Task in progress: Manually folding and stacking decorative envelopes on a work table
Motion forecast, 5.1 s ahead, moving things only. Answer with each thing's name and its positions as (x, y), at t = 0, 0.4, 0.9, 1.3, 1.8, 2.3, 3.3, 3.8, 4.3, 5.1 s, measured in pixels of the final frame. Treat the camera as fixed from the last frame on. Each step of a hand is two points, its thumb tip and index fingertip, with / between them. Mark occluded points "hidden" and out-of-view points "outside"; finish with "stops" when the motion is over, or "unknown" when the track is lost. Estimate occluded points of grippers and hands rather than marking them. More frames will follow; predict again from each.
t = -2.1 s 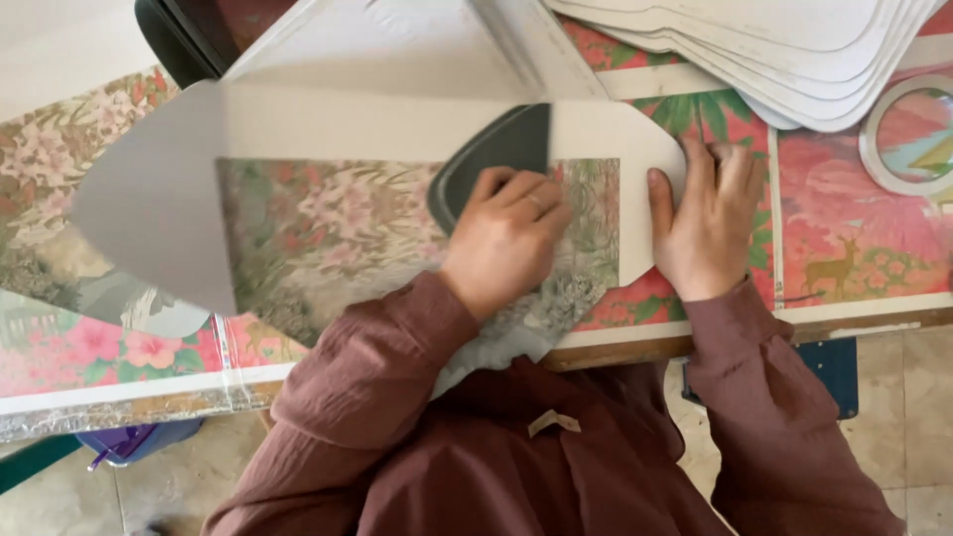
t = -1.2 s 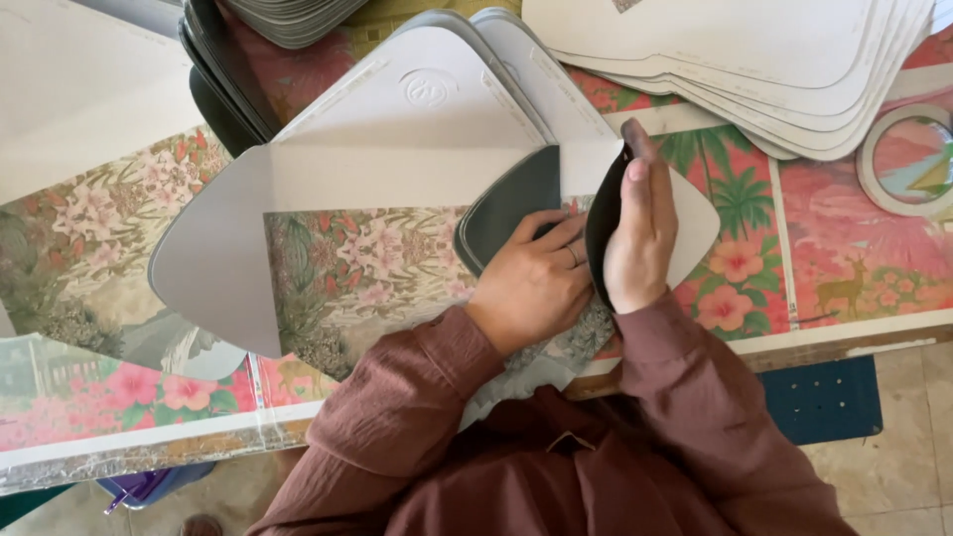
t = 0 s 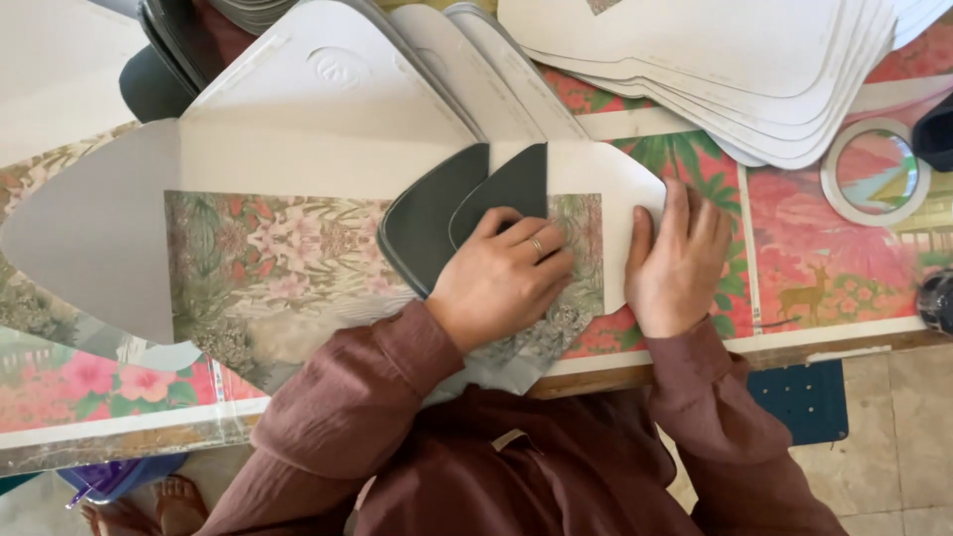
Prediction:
bunch of floral envelopes with dark green flaps: (331, 220) (341, 230) (347, 239) (354, 242) (350, 243) (340, 238) (320, 231) (328, 232) (457, 171) (443, 169)
left hand: (576, 272)/(558, 273) (596, 285)/(622, 253) (559, 195)/(532, 209) (552, 212)/(526, 234) (554, 210)/(533, 232) (548, 202)/(532, 220) (608, 275)/(628, 248) (589, 285)/(579, 277) (561, 189)/(527, 217) (557, 188)/(527, 211)
right hand: (635, 206)/(668, 176) (755, 148)/(721, 155) (597, 191)/(606, 146) (625, 181)/(599, 175) (618, 240)/(598, 234) (607, 284)/(588, 285) (676, 198)/(691, 171) (641, 159)/(634, 128) (684, 114)/(659, 122) (615, 207)/(598, 208)

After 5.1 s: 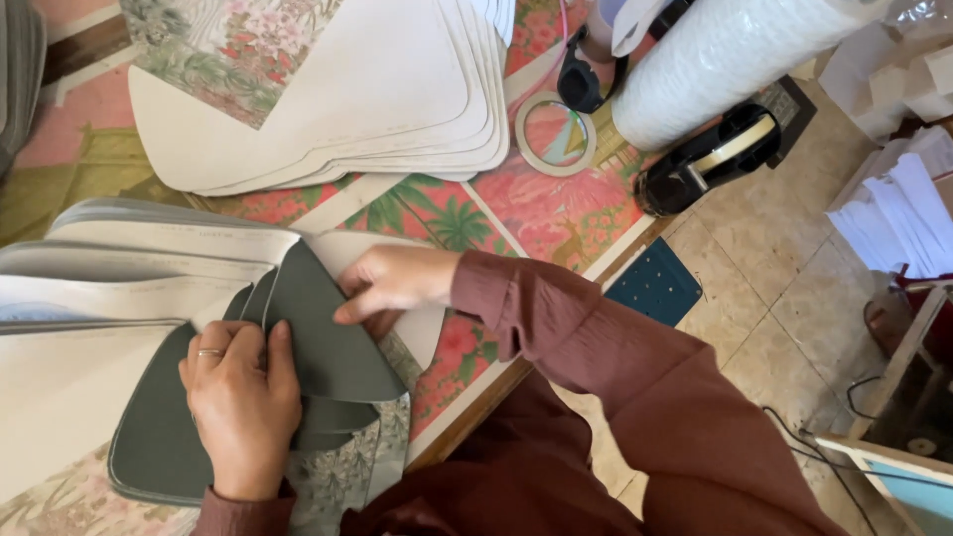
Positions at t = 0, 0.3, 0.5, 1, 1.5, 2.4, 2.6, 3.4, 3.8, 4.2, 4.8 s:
bunch of floral envelopes with dark green flaps: (127, 402) (126, 402) (126, 410) (134, 414) (115, 455) outside (45, 527) (90, 443) (112, 451) (145, 433) (134, 431)
left hand: (280, 329)/(264, 366) (282, 330)/(267, 368) (278, 330)/(263, 374) (352, 374)/(373, 378) (381, 381)/(390, 345) (289, 340)/(277, 364) (280, 339)/(272, 362) (278, 333)/(261, 351) (273, 328)/(245, 368) (344, 392)/(362, 391) (369, 369)/(380, 337)
right hand: (334, 321)/(331, 321) (370, 373)/(374, 332) (379, 379)/(416, 354) (386, 275)/(404, 243) (403, 234)/(394, 231) (319, 248)/(311, 241) (316, 277)/(311, 261) (347, 345)/(356, 329) (380, 390)/(408, 385) (374, 290)/(400, 247) (393, 225)/(363, 232)

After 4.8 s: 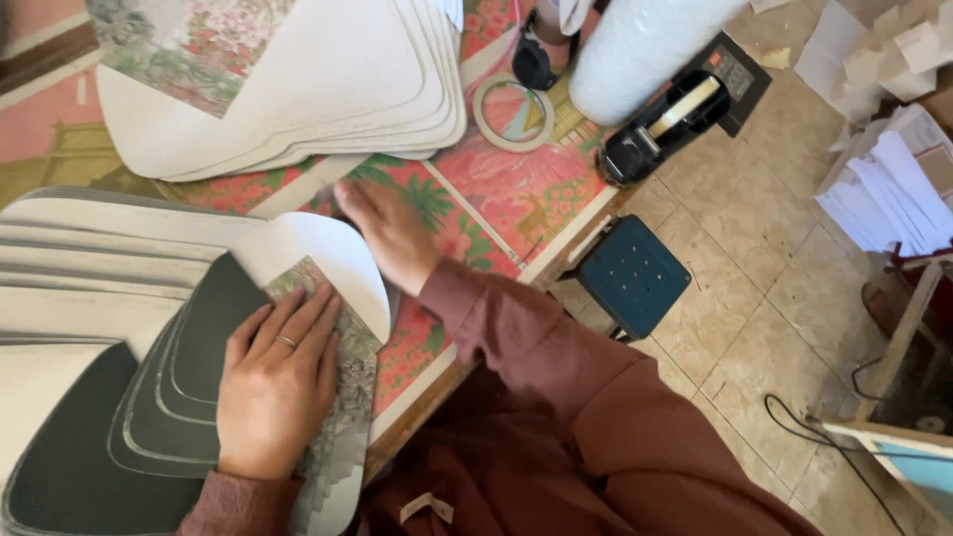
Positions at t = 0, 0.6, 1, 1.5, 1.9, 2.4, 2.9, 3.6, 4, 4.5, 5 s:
bunch of floral envelopes with dark green flaps: (89, 387) (79, 489) (105, 469) (100, 476) (109, 458) (164, 409) (77, 392) outside outside stops
batch of floral-lined envelope blanks: (345, 274) (345, 274) (345, 274) (345, 274) (345, 274) (345, 274) (345, 274) (345, 274) (165, 399) (175, 391) (137, 393)
left hand: (331, 331)/(341, 299) (276, 292)/(241, 307) (260, 297)/(250, 320) (266, 296)/(258, 308) (263, 293)/(249, 315) (213, 405)/(161, 362) outside outside (307, 371)/(303, 326) (280, 378)/(294, 346) (256, 360)/(259, 353)
right hand: (343, 185)/(321, 201) (292, 257)/(256, 234) (285, 250)/(287, 249) (333, 313)/(341, 312) (363, 332)/(384, 328) (353, 327)/(337, 310) (382, 316)/(371, 308) (366, 288)/(359, 269) (317, 298)/(329, 251) (337, 228)/(349, 218) (199, 280)/(199, 243)

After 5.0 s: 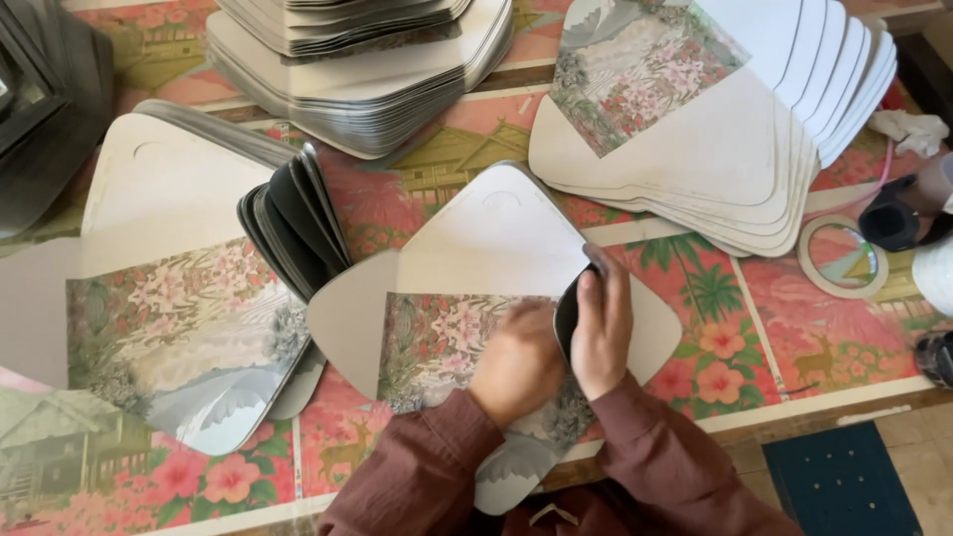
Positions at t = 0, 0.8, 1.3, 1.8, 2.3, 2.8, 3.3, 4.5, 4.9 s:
batch of floral-lined envelope blanks: (488, 320) (491, 309) (489, 308) (491, 320) (451, 314) (449, 308) (445, 301) (439, 313) (458, 325)
left hand: (567, 344)/(569, 341) (553, 285)/(527, 312) (551, 287)/(526, 311) (551, 308)/(525, 298) (589, 356)/(609, 335) (578, 345)/(584, 340) (550, 287)/(524, 307) (548, 299)/(531, 308) (567, 308)/(536, 289)
right hand: (588, 273)/(593, 247) (585, 291)/(581, 289) (588, 354)/(582, 349) (626, 338)/(637, 340) (635, 309)/(646, 284) (607, 265)/(605, 241) (631, 240)/(628, 237) (611, 337)/(626, 334) (664, 322)/(678, 295)

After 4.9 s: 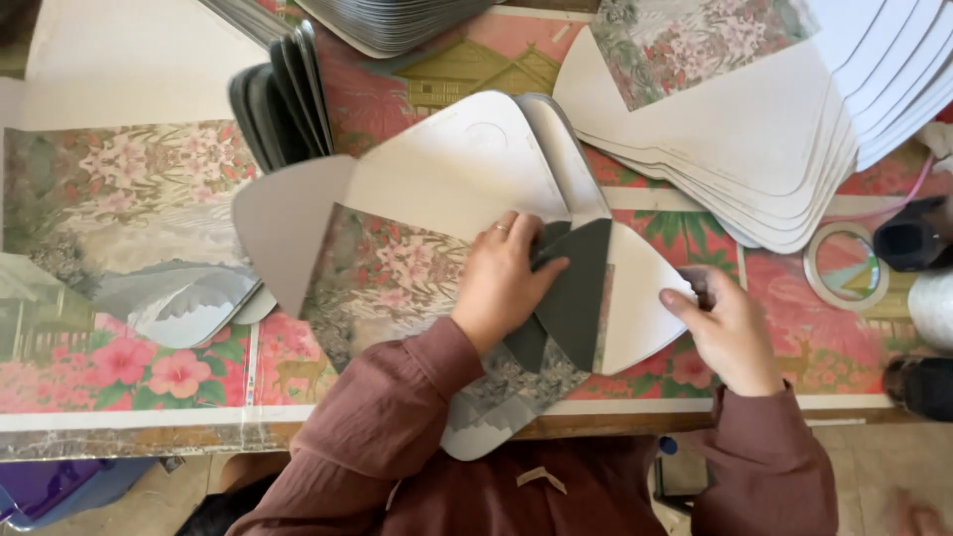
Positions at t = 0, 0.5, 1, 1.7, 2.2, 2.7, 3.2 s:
batch of floral-lined envelope blanks: (444, 261) (425, 256) (428, 244) (416, 245) stops
left hand: (563, 263)/(535, 236) (586, 310)/(590, 305) (594, 317)/(627, 301) (582, 254)/(555, 258) (570, 243)/(553, 250) (572, 244)/(556, 252) (614, 296)/(626, 293)
right hand: (658, 296)/(678, 272) (654, 288)/(685, 267) (744, 252)/(722, 271) (658, 216)/(652, 203) (610, 238)/(603, 230) (597, 311)/(599, 315) (642, 289)/(689, 261)

